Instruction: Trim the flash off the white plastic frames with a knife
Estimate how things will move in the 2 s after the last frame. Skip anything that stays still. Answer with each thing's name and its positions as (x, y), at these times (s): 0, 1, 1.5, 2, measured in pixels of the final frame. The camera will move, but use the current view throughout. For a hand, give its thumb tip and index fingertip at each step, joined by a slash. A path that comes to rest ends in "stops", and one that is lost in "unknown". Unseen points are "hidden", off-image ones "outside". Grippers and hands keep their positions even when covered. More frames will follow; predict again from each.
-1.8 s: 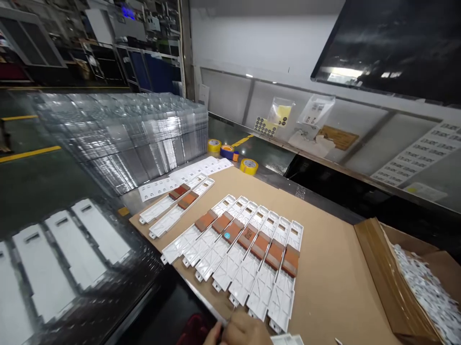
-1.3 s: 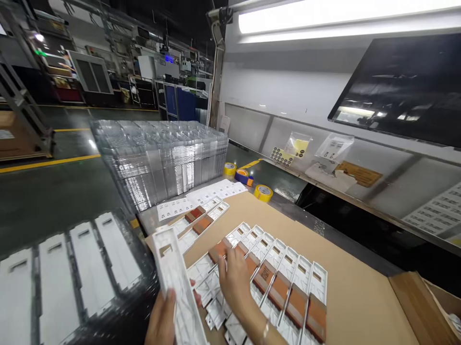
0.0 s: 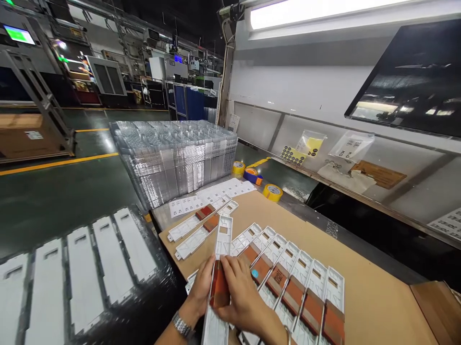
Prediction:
long white plastic frame: (220, 283) (228, 297) (161, 280) (214, 244)
orange-brown taped block: (220, 285) (227, 305) (160, 268) (222, 232)
long white plastic frame: (241, 241) (241, 241) (226, 255) (320, 275)
right hand: (221, 306)/(217, 258) (234, 263)/(229, 277) (186, 292)/(185, 287) (394, 324)/(369, 298)

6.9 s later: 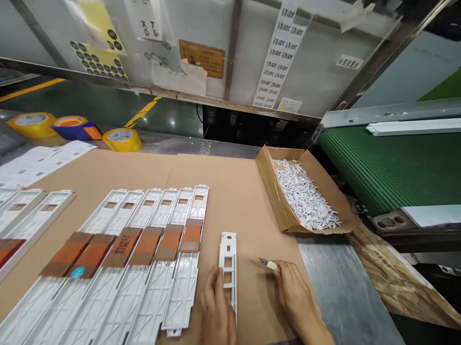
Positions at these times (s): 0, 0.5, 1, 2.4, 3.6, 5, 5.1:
cream-handled craft knife: (274, 267) (251, 260) (245, 255) (248, 254) (251, 228) (249, 253) (249, 255)
short white slotted plastic frame: (228, 283) (229, 277) (229, 272) (229, 271) (229, 269) (229, 273) (229, 273)
left hand: (223, 300)/(222, 270) (231, 304)/(238, 272) (230, 295)/(238, 273) (231, 292)/(238, 274) (233, 288)/(237, 272) (230, 297)/(237, 273) (230, 296)/(237, 273)
right hand: (277, 273)/(271, 265) (255, 259)/(249, 252) (246, 252)/(241, 249) (248, 247)/(247, 249) (244, 234)/(245, 237) (246, 253)/(243, 252) (247, 251)/(247, 257)

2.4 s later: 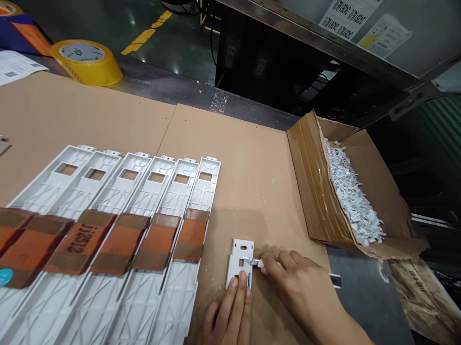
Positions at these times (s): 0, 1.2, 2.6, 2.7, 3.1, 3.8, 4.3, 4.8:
cream-handled craft knife: (268, 266) (276, 232) (271, 269) (271, 271) (268, 269) (267, 265) (268, 258) (268, 225)
right hand: (271, 262)/(265, 258) (267, 240)/(267, 245) (269, 272)/(262, 265) (272, 269)/(266, 272) (266, 266)/(265, 272) (264, 262)/(268, 269) (263, 258)/(271, 262) (256, 240)/(265, 238)

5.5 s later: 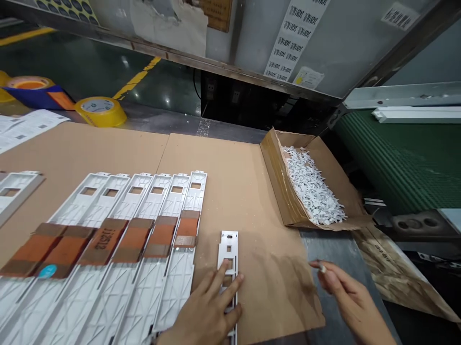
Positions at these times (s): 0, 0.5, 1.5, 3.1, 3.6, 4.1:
cream-handled craft knife: (326, 272) (302, 271) (261, 268) (271, 236) (240, 217) (278, 247)
short white slotted plastic frame: (228, 283) (255, 270) (235, 272) hidden hidden hidden
left hand: (242, 316)/(241, 304) (248, 316)/(253, 278) (233, 303)/(234, 299) unknown

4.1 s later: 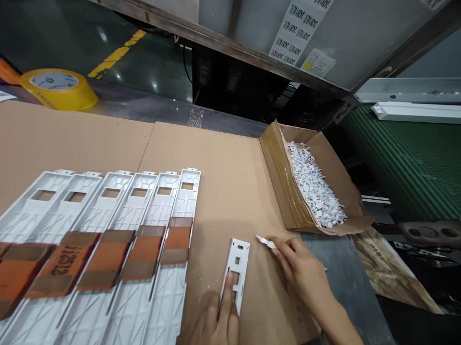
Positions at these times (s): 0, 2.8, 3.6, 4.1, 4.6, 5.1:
cream-handled craft knife: (276, 247) (330, 299) (330, 299) (330, 299) (330, 299) (289, 274)
long white plastic frame: (419, 112) (419, 112) (413, 118) (383, 107) (189, 243) (135, 304)
right hand: (276, 248)/(270, 237) outside outside (433, 87)/(443, 58) unknown

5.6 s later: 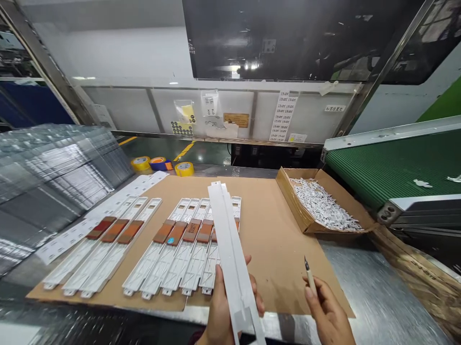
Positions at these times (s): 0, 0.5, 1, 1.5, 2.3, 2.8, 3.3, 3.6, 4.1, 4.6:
cream-handled craft knife: (310, 279) (300, 306) (303, 297) (293, 285) (291, 285) (288, 283) (284, 281) (284, 279) (284, 282) (286, 284)
long white plastic frame: (234, 264) (247, 278) (257, 289) (262, 298) (259, 300) (257, 302) stops
left hand: (221, 262)/(249, 255) (237, 284)/(269, 283) (248, 296)/(287, 324) (247, 311)/outside (246, 311)/outside (244, 311)/outside (243, 312)/outside (246, 309)/outside (246, 307)/outside (250, 306)/outside
right hand: (306, 287)/(302, 277) (291, 305)/(283, 285) (284, 286)/(279, 277) (279, 274)/(285, 299) (269, 284)/(268, 276) (268, 280)/(266, 280) (268, 283)/(264, 279) (267, 281)/(265, 279) (266, 283)/(267, 284) (266, 285)/(269, 290)

